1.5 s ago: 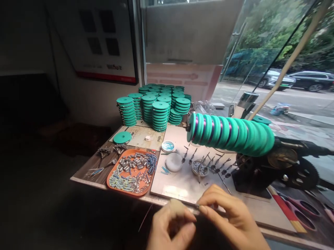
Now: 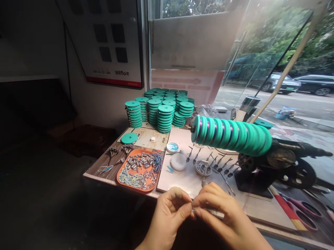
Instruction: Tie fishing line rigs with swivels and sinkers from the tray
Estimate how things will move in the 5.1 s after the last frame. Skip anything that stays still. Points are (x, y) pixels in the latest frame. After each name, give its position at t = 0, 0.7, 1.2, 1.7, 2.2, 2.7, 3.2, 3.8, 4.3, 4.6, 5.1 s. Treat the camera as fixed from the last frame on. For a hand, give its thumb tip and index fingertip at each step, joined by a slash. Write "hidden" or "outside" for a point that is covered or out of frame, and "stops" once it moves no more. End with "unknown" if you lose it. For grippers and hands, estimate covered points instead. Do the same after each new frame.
fishing line rig with swivel and sinker: (193, 206) (194, 205) (192, 209) (190, 215) (187, 217) (186, 216) (187, 219) (186, 218) (187, 220) (186, 220) (197, 233)
left hand: (194, 205)/(190, 203) (195, 206)/(194, 218) (196, 213)/(193, 223) (191, 218)/(192, 228) (192, 221)/(191, 234) (189, 221)/(189, 232) (190, 222)/(190, 237) (188, 221)/(193, 239) (190, 224)/(193, 242) (192, 225)/(193, 242) (198, 238)/(196, 248)
right hand: (196, 209)/(195, 216) (199, 207)/(198, 215) (200, 207)/(196, 205) (196, 218)/(191, 217) (189, 216)/(188, 220) (188, 217)/(186, 221) (187, 218)/(187, 223) (188, 217)/(189, 223) (187, 216)/(187, 220) (187, 216)/(188, 221) (248, 246)/(248, 240)

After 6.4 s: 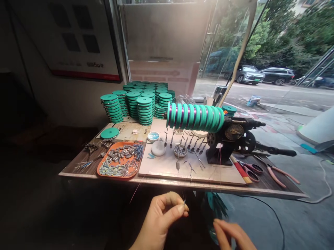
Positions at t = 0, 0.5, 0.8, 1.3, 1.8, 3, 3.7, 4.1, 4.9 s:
fishing line rig with swivel and sinker: (184, 201) (184, 193) (188, 190) (188, 187) (196, 195) (187, 186) (206, 195) (194, 184) (192, 179)
thin pink thread: hidden hidden (206, 164) (209, 159) (208, 168) (210, 154) (213, 167) (214, 158) (214, 154)
left hand: (188, 205)/(187, 212) (188, 194)/(187, 199) (189, 190)/(188, 199) (190, 189)/(190, 194) (197, 198)/(195, 202) (186, 189)/(191, 195) (209, 197)/(202, 197) (196, 188)/(196, 198) (195, 184)/(192, 190)

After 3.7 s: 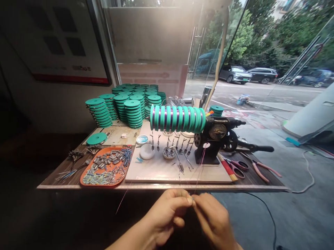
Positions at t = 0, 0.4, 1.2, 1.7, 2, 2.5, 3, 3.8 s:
fishing line rig with swivel and sinker: (193, 199) (179, 190) (179, 184) (181, 182) (187, 195) (197, 201) (182, 194) (180, 195)
thin pink thread: (200, 170) (198, 162) (199, 158) (202, 153) (199, 159) (203, 167) (196, 164) (192, 168)
left hand: (194, 202)/(188, 202) (182, 194)/(182, 205) (182, 189)/(179, 196) (176, 191)/(185, 192) (188, 198)/(187, 203) (199, 203)/(195, 204) (180, 199)/(185, 203) (180, 197)/(177, 198)
right hand: (196, 203)/(190, 205) (186, 197)/(185, 207) (181, 182)/(185, 191) (176, 175)/(179, 182) (196, 185)/(190, 184) (201, 210)/(195, 211) (184, 213)/(180, 224) (186, 212)/(178, 210)

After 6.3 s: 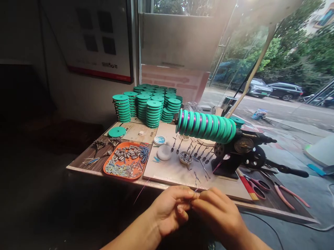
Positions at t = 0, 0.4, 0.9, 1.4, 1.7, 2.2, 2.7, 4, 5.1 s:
fishing line rig with swivel and sinker: (197, 193) (194, 194) (192, 189) (191, 190) (187, 184) (195, 193) (187, 185) (187, 189) (199, 197)
left hand: (195, 196)/(191, 196) (189, 196)/(195, 202) (190, 192)/(187, 194) (190, 194)/(193, 198) (184, 192)/(192, 194) (193, 194)/(189, 196) (185, 190)/(190, 194) (188, 193)/(189, 196) (200, 201)/(199, 207)
right hand: (200, 206)/(192, 206) (198, 211)/(195, 220) (196, 183)/(189, 183) (197, 212)/(191, 219) (176, 168)/(177, 172) (197, 215)/(188, 217) (177, 171)/(179, 173) (176, 172)/(178, 177) (209, 200)/(206, 204)

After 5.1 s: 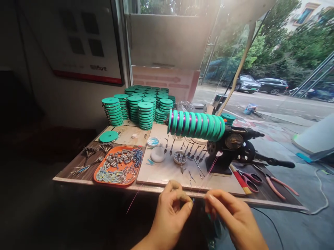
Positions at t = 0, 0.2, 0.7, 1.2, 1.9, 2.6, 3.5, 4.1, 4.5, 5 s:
fishing line rig with swivel and sinker: (193, 199) (192, 199) (195, 200) (198, 202) (199, 203) (197, 201) (194, 204) (194, 204) (193, 201) (195, 200)
left hand: (194, 203)/(193, 210) (195, 203)/(193, 209) (196, 201)/(193, 210) (198, 207)/(198, 212) (199, 210)/(198, 211) (197, 205)/(196, 210) (189, 216)/(195, 209) (188, 216)/(194, 210) (198, 209)/(192, 207) (198, 204)/(193, 202)
right hand: (203, 202)/(200, 205) (192, 200)/(194, 204) (202, 209)/(203, 203) (211, 204)/(208, 207) (212, 212)/(203, 207) (202, 207)/(200, 207) (196, 201)/(196, 206) (196, 201)/(194, 209) (194, 201)/(193, 208) (196, 216)/(190, 215)

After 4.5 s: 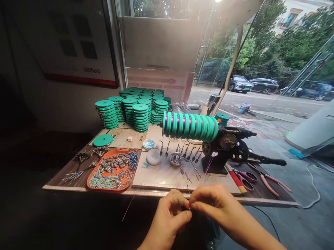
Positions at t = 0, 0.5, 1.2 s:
left hand: (194, 213)/(188, 211) (194, 208)/(190, 206) (188, 207)/(189, 209)
right hand: (191, 204)/(189, 212) (193, 220)/(187, 219) (194, 213)/(195, 225)

